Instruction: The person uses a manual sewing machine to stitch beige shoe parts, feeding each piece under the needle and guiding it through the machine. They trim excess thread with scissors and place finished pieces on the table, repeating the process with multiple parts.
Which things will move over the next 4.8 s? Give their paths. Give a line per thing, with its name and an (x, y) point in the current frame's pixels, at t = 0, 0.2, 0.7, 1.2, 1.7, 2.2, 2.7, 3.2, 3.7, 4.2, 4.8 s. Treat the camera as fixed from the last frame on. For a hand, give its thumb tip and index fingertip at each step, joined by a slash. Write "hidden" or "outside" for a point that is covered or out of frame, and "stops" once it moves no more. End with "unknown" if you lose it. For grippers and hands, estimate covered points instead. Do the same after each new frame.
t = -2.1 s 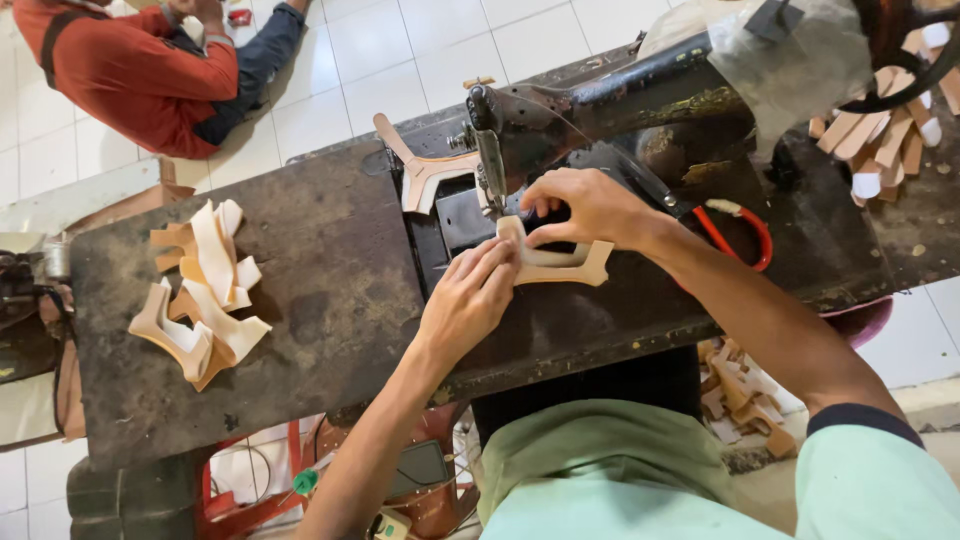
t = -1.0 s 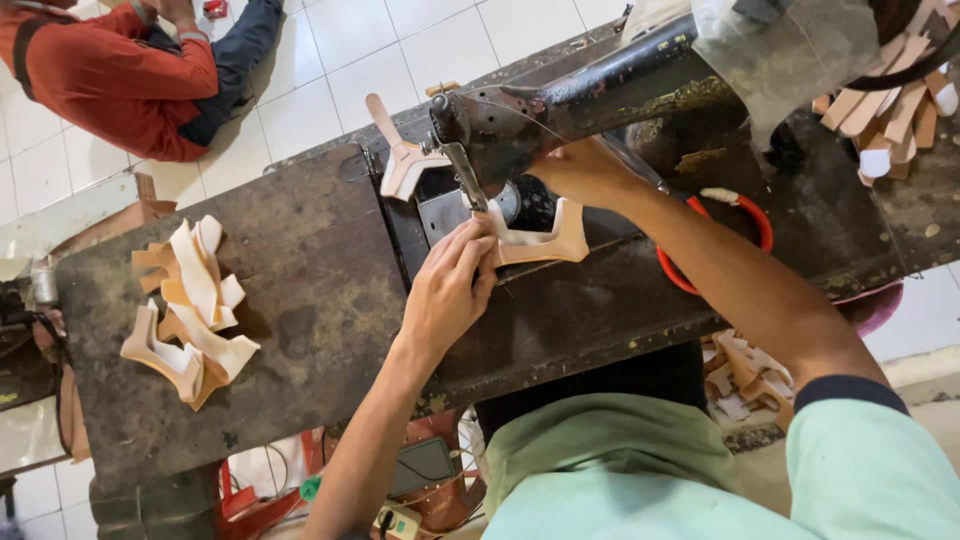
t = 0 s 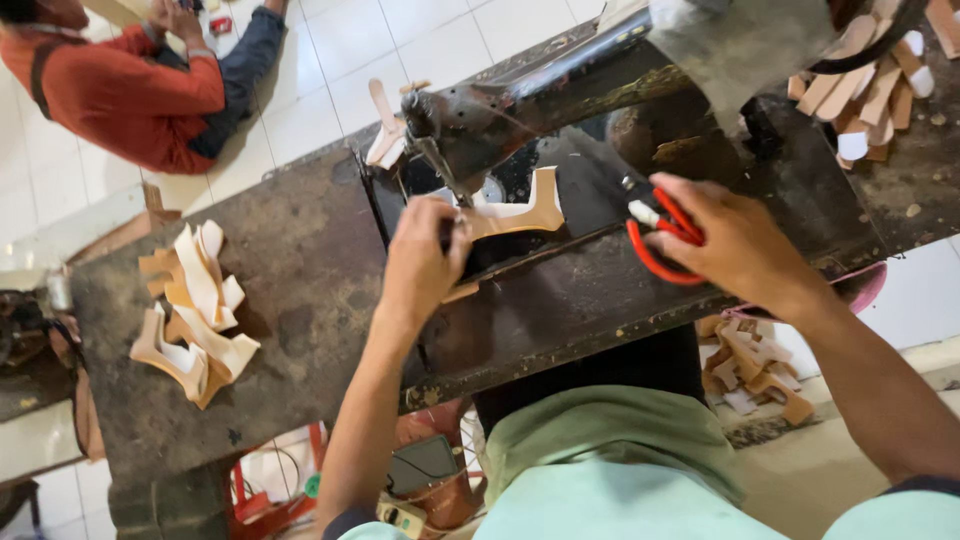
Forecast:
red-handled scissors: (642, 201) (592, 214) (554, 192) (632, 200) stops
beige Y-shaped shoe part: (387, 132) (387, 121) (376, 133) (335, 222) (381, 515) (514, 308) (471, 317) (478, 383) (483, 415) (487, 469) outside
left hand: (455, 223)/(447, 207) (435, 158)/(430, 126) (439, 146)/(425, 111) (362, 186)/(343, 186) (492, 364)/(498, 370) (453, 311)/(389, 305) (463, 295)/(446, 264) (501, 328)/(497, 306) (508, 356)/(500, 352) (477, 346)/(443, 304) (474, 352)/(469, 320)
right hand: (648, 242)/(658, 181) (574, 247)/(598, 189) (544, 225)/(568, 190) (633, 227)/(639, 177) (538, 326)/(544, 290) (568, 288)/(561, 276) (568, 269)/(567, 244) (541, 317)/(540, 271) (552, 323)/(549, 296) (561, 351)/(556, 333) (667, 245)/(672, 194)

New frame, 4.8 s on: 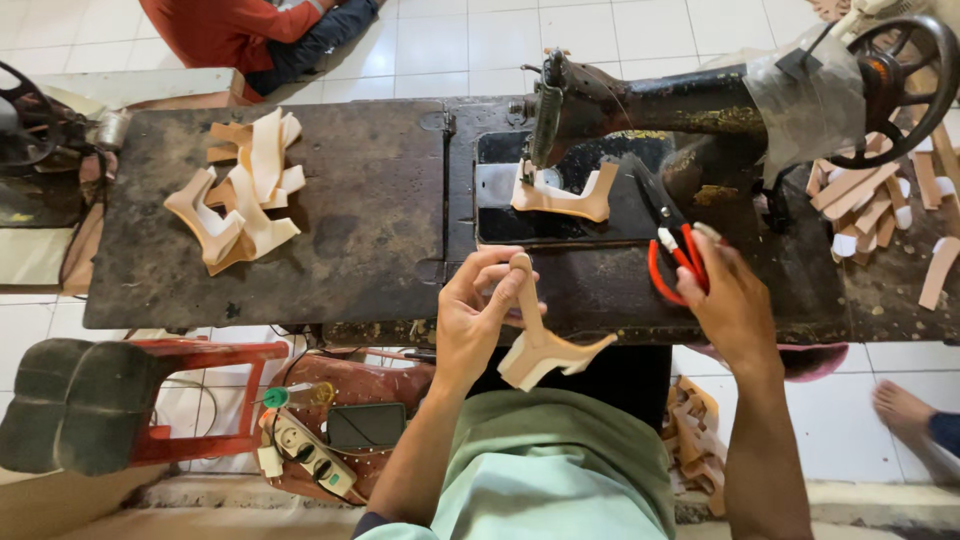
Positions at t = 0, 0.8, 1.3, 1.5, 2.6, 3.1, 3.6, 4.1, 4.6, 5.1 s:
red-handled scissors: (669, 228) (597, 338) (599, 346) (604, 346) (684, 241) (686, 237) (690, 240) (695, 234) (703, 240) (703, 240)
beige Y-shaped shoe part: (540, 343) (550, 371) (541, 364) (534, 370) (477, 289) (449, 227) (457, 12) hidden hidden hidden
beige Y-shaped shoe part: (562, 199) (562, 199) (562, 199) (562, 199) (562, 199) (562, 199) (562, 199) (562, 199) (568, 200) (575, 175)
left hand: (518, 279)/(518, 257) (533, 313)/(536, 306) (532, 321)/(535, 309) (527, 324)/(524, 314) (457, 214)/(476, 182) (378, 129)/(376, 121) outside (511, 163)/(495, 146) (540, 214)/(547, 186) (548, 200)/(557, 180)
right hand: (684, 270)/(702, 229) (572, 369)/(595, 314) (575, 374)/(601, 330) (580, 378)/(608, 331) (660, 256)/(702, 231) (659, 255)/(700, 233) (665, 251)/(705, 230) (694, 265)/(726, 237) (592, 228)/(616, 188) (567, 193)/(566, 179)

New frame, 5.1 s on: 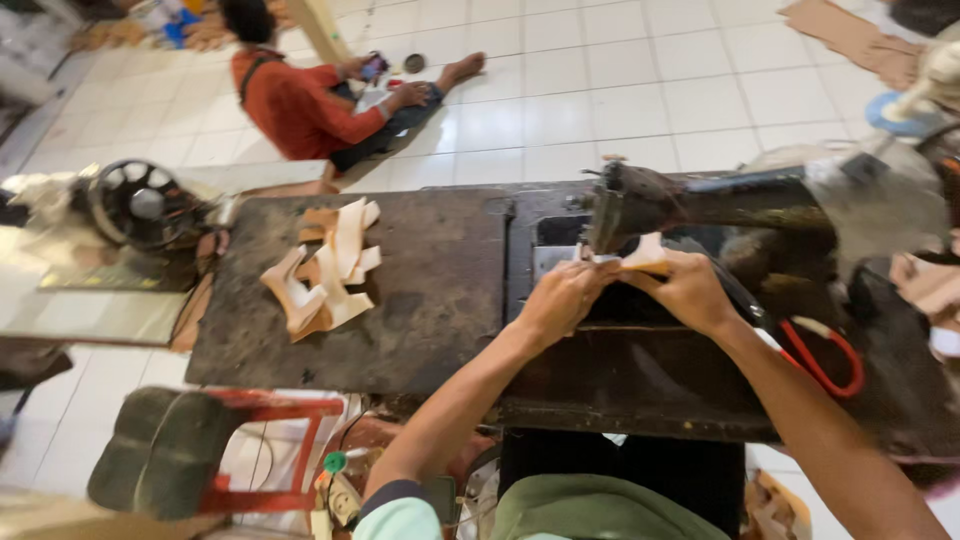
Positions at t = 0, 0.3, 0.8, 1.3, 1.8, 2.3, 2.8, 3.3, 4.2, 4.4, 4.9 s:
beige Y-shaped shoe part: (633, 260) (630, 260) (636, 264) (644, 269) (634, 267) (645, 274) (635, 283) (643, 265) (640, 265) (638, 264) (639, 273)
left hand: (607, 283)/(615, 264) (608, 279)/(616, 262) (612, 283)/(614, 254) (633, 279)/(634, 263) (628, 279)/(627, 252) (633, 284)/(640, 262) (624, 279)/(628, 266) (624, 285)/(623, 264) (614, 275)/(618, 257) (609, 272)/(612, 258) (622, 281)/(629, 264)
right hand: (625, 276)/(624, 263) (630, 277)/(629, 258) (629, 278)/(635, 262) (632, 281)/(650, 276) (642, 283)/(645, 273) (640, 289)/(654, 273) (642, 294)/(642, 272) (650, 279)/(656, 264) (627, 276)/(637, 261) (626, 278)/(632, 261) (627, 285)/(631, 273)

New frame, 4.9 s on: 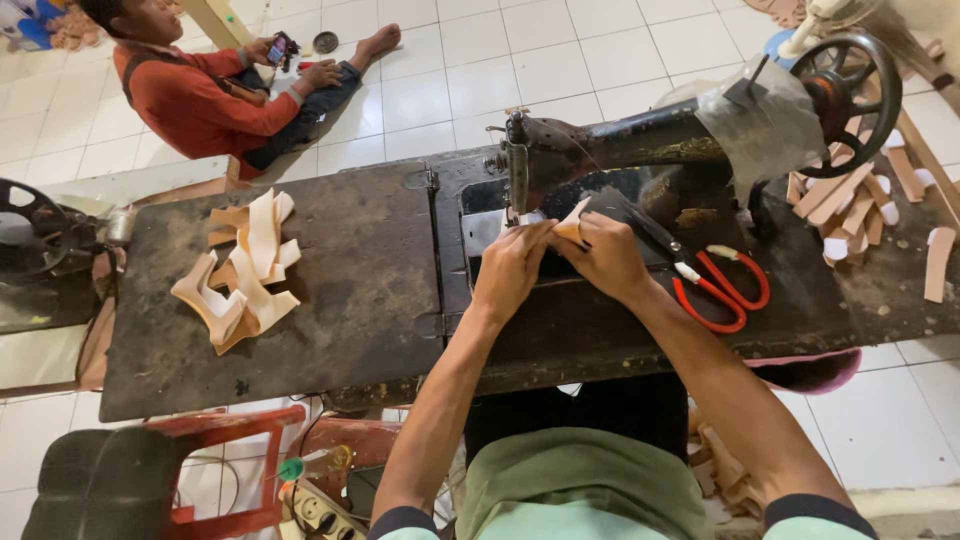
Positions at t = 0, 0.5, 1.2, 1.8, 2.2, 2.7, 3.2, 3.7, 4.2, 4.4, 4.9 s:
beige Y-shaped shoe part: (562, 226) (565, 221) (561, 223) (543, 240) (541, 237) (542, 237) (538, 249) stops
left hand: (548, 237)/(552, 219) (550, 244)/(546, 221) (548, 243)/(546, 216) (546, 265)/(552, 239) (548, 268)/(552, 241) (538, 268)/(544, 242) (524, 263)/(529, 244) (517, 256)/(523, 240) (517, 269)/(529, 242) (519, 266)/(527, 248) (525, 273)/(527, 255)
right hand: (554, 241)/(557, 229) (557, 239)/(556, 225) (551, 238)/(555, 225) (580, 254)/(577, 241) (584, 254)/(583, 240) (582, 255)/(578, 239) (576, 268)/(572, 252) (575, 270)/(567, 255) (568, 268)/(562, 256) (569, 270)/(562, 259) (568, 276)/(564, 266)

